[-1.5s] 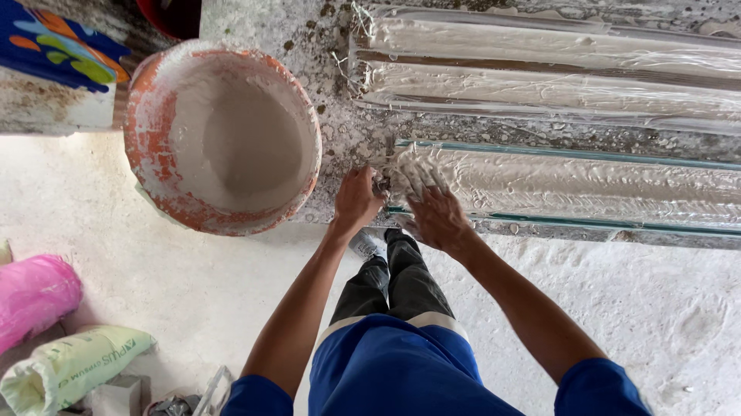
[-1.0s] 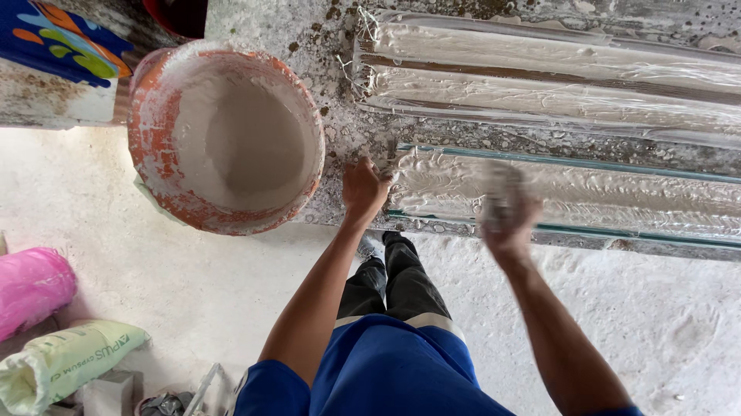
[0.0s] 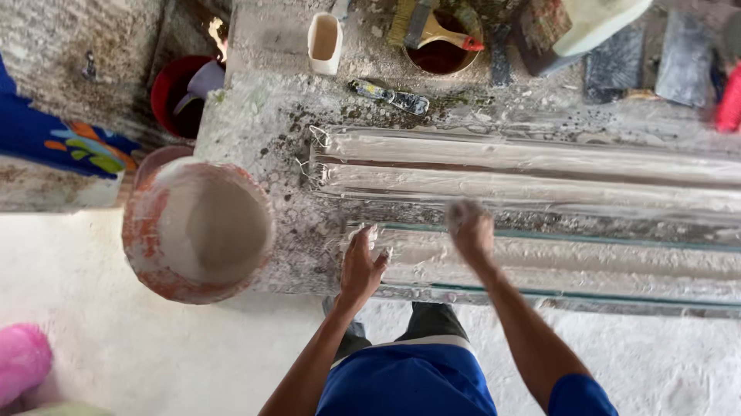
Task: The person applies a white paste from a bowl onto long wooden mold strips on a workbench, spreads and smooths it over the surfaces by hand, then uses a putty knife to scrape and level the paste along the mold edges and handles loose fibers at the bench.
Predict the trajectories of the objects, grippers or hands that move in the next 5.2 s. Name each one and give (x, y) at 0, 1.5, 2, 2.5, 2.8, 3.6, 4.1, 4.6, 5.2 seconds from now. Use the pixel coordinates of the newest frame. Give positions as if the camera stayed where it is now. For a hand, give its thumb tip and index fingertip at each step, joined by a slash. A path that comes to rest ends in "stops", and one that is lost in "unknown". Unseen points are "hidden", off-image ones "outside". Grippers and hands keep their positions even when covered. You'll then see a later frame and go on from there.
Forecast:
narrow dark metal scraper blade: (500, 55) (492, 55) (387, 262) (331, 228) (331, 228) (445, 233) (589, 243) outside outside
left hand: (385, 254)/(372, 227) (399, 249)/(384, 232) (367, 280)/(362, 264) (338, 262)/(330, 252) (341, 265)/(332, 250) (438, 259)/(431, 249) (559, 266)/(554, 256) (691, 280)/(685, 270) outside
right hand: (448, 208)/(451, 206) (497, 76)/(505, 78) (429, 224)/(425, 226) (349, 192)/(343, 181) (345, 195)/(335, 181) (441, 193)/(437, 188) (561, 200)/(558, 197) (693, 216)/(678, 209) outside

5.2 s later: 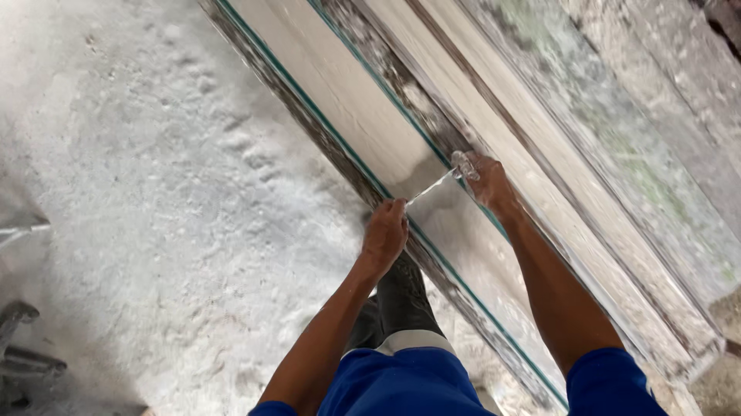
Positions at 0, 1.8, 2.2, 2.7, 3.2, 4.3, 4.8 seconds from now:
narrow dark metal scraper blade: (431, 188) outside (621, 396) (268, 234) (31, 38) outside outside
left hand: (400, 211)/(403, 196) (628, 388)/(629, 394) (529, 379)/(537, 376) (282, 260)/(298, 260) (99, 104)/(116, 101) outside outside
right hand: (452, 149)/(444, 143) (652, 411)/(649, 414) (613, 370)/(605, 346) (383, 160)/(386, 143) (178, 53)/(206, 23) outside outside

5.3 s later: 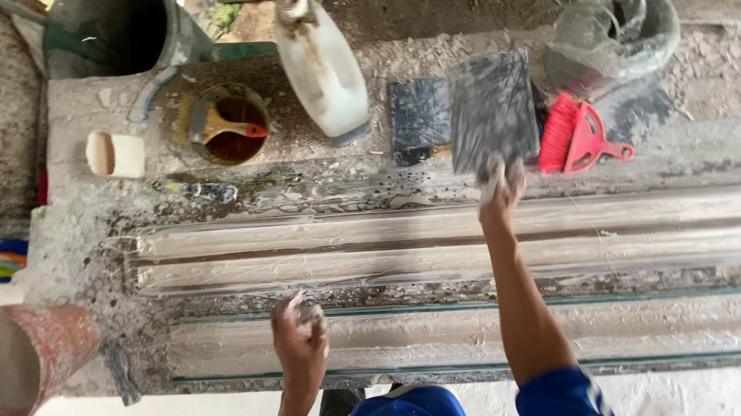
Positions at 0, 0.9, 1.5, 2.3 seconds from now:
wide gray rectangular scraper plate: (493, 112) (153, 249) (153, 247) (440, 226)
left hand: (318, 314)/(297, 296) (230, 256)/(211, 246) (221, 246)/(215, 232) (478, 224)/(465, 215)
right hand: (498, 155)/(515, 149) (222, 230)/(223, 227) (216, 230)/(216, 218) (475, 208)/(464, 200)

